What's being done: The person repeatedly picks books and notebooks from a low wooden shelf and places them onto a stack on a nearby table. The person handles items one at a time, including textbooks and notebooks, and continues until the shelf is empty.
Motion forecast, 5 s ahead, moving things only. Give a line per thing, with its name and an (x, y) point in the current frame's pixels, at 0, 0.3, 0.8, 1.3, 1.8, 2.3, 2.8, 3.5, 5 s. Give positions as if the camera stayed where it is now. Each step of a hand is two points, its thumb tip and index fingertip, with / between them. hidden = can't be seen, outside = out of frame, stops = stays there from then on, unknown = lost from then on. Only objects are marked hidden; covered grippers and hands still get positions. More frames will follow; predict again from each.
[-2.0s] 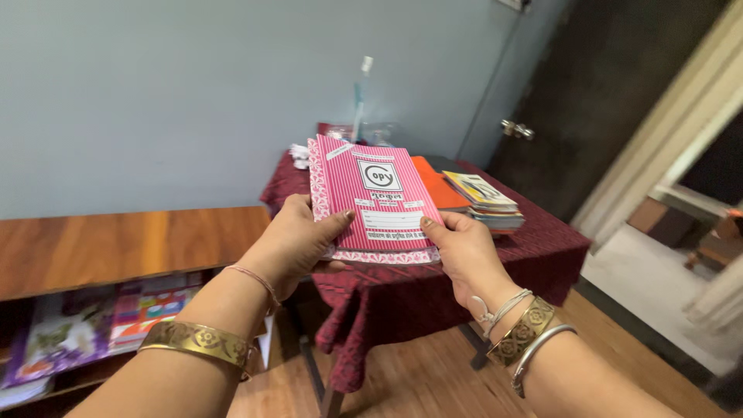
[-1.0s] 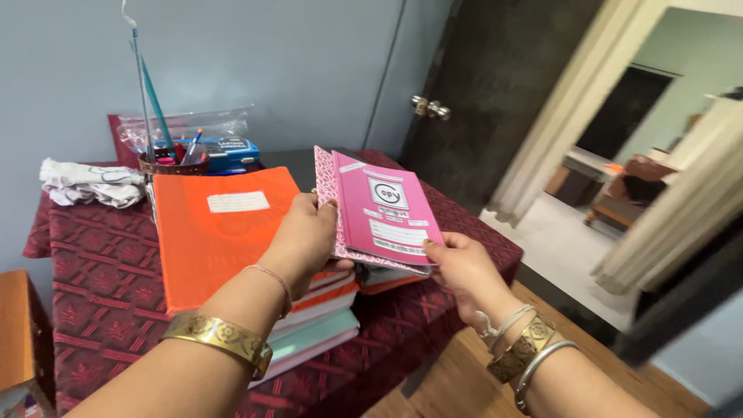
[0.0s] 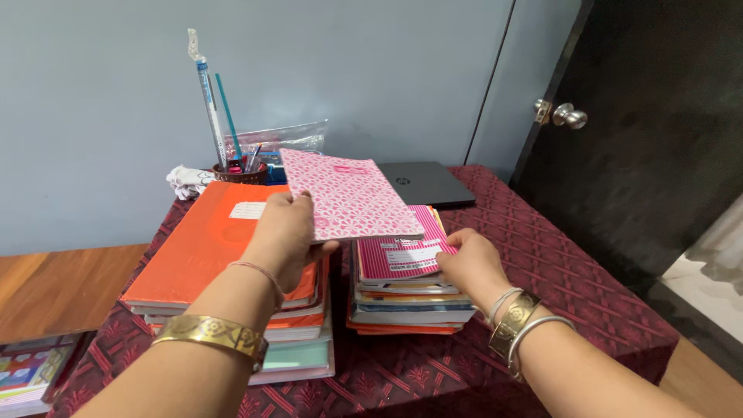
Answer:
pink striped copy notebook: (403, 246) (399, 270) hidden hidden hidden hidden hidden hidden hidden
pink and white patterned notebook: (346, 196) (382, 219) (398, 239) (403, 244) stops
left hand: (307, 192)/(316, 199) (340, 210)/(343, 216) (371, 251)/(360, 234) (117, 262)/(148, 233) outside outside outside outside outside
right hand: (443, 257)/(448, 247) (455, 215)/(444, 217) (442, 263)/(439, 251) (209, 259)/(205, 238) outside outside outside outside outside

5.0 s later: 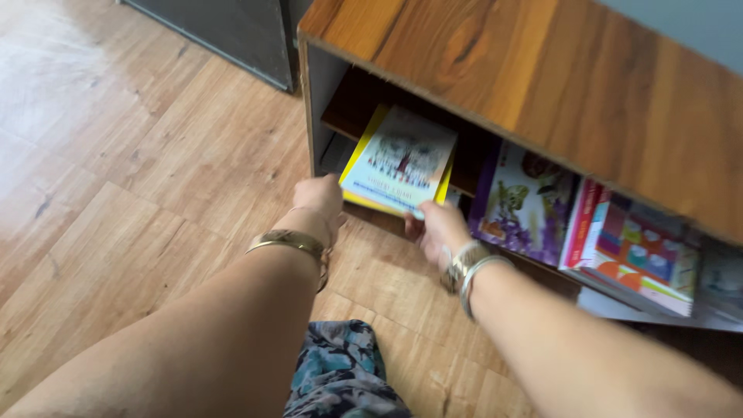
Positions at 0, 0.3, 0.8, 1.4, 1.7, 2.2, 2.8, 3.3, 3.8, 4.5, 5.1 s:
student's diary with tree cover: (402, 161) (410, 191) (409, 197) hidden hidden hidden hidden hidden hidden outside hidden
yellow A1 notebook: (367, 145) (357, 185) (307, 152) hidden hidden hidden hidden hidden hidden hidden hidden
left hand: (332, 181)/(332, 183) (354, 207)/(348, 210) (342, 191)/(341, 189) unknown
right hand: (419, 203)/(414, 200) (453, 239)/(452, 235) (492, 253)/(482, 249) unknown

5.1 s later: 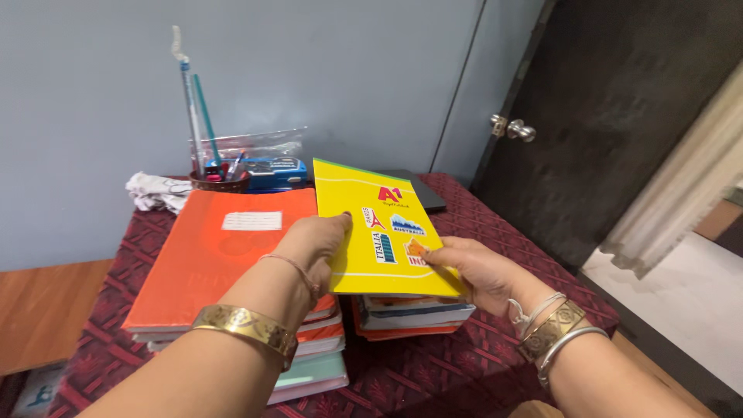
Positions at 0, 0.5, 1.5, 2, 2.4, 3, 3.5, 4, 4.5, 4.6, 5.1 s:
student's diary with tree cover: (406, 256) (410, 279) (410, 279) hidden hidden hidden hidden hidden hidden hidden hidden
yellow A1 notebook: (381, 230) (410, 235) (395, 236) (279, 238) stops
left hand: (350, 211)/(362, 221) (383, 238)/(384, 238) (388, 248)/(376, 247) (332, 244)/(316, 214) (134, 292)/(127, 250) outside outside outside outside outside outside
right hand: (430, 246)/(414, 249) (450, 249)/(451, 242) (440, 256)/(442, 242) (408, 229)/(415, 209) (226, 261)/(233, 229) outside outside outside outside outside outside

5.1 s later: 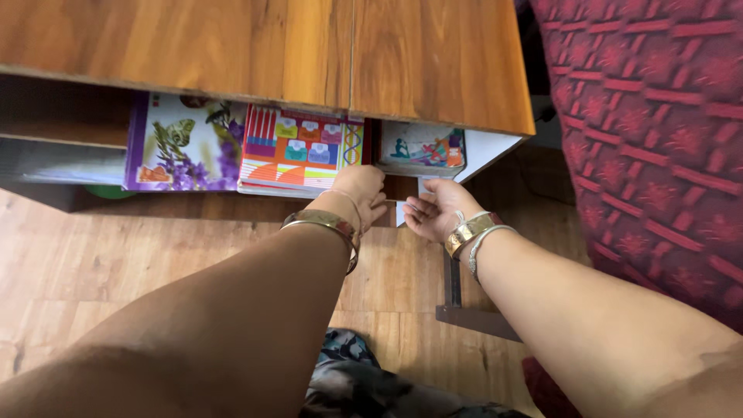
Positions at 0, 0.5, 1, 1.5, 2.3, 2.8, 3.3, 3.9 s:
book stack with Health and Physical Education textbook: (423, 147) (417, 136) (422, 137) (435, 168) (469, 225) (500, 270) hidden hidden
left hand: (380, 173)/(387, 171) (380, 156)/(373, 173) (377, 156)/(375, 170) (389, 168)/(386, 192) (425, 194)/(417, 209) (419, 197)/(417, 214) unknown
right hand: (428, 182)/(420, 194) (431, 145)/(417, 156) (432, 133)/(423, 155) (445, 191)/(438, 200) (497, 236)/(485, 250) (559, 290)/(534, 289) unknown

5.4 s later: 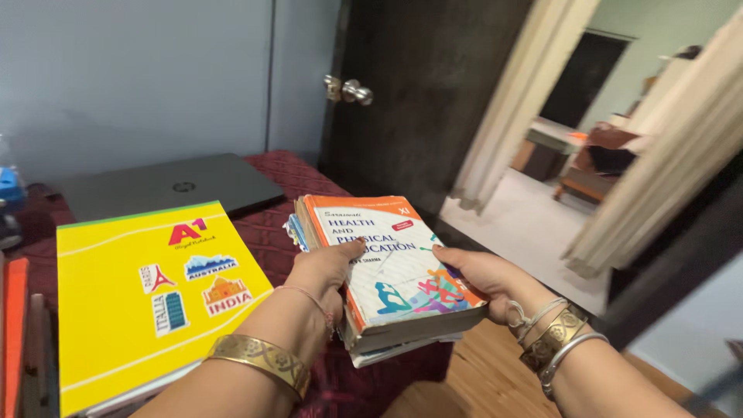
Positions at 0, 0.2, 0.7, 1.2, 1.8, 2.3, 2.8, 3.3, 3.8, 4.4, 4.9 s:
book stack with Health and Physical Education textbook: (387, 265) (363, 257) (338, 258) (328, 270) (324, 271) (319, 273) (315, 284) (315, 284) hidden hidden hidden
left hand: (361, 242)/(355, 239) (345, 236)/(344, 237) (315, 246)/(312, 245) (302, 274)/(288, 278) (304, 283)/(280, 286) (316, 280)/(269, 279) (310, 231)/(295, 205) outside unknown
right hand: (437, 248)/(423, 270) (405, 240)/(398, 262) (376, 238)/(373, 262) (364, 253)/(366, 270) (356, 258)/(363, 274) (348, 265)/(359, 275) (321, 246)/(339, 215) outside unknown

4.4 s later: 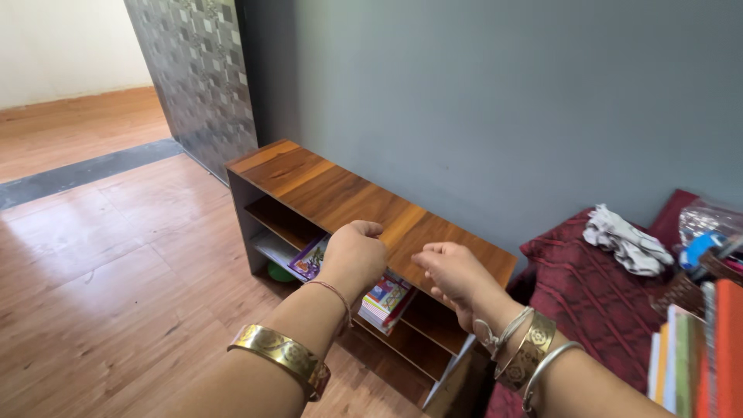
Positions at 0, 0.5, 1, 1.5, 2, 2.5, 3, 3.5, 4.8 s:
book stack with Physics question bank: (387, 298) (387, 298) (387, 298) (387, 298) (376, 294) (375, 294) (373, 290) (372, 297) (373, 325)
left hand: (374, 248)/(378, 229) (352, 231)/(363, 226) (342, 270)/(345, 266) (342, 274)/(345, 277) (343, 285)/(340, 295) (342, 281)/(344, 291) (344, 289)/(343, 296) (343, 296)/(340, 304) (356, 312)/(348, 327)
right hand: (418, 257)/(419, 256) (400, 255)/(409, 263) (397, 278)/(406, 289) (394, 318)/(397, 333) (391, 318)/(401, 342) (387, 315)/(395, 333) (385, 313)/(388, 322) (384, 320)/(386, 326) (387, 338)/(381, 351)

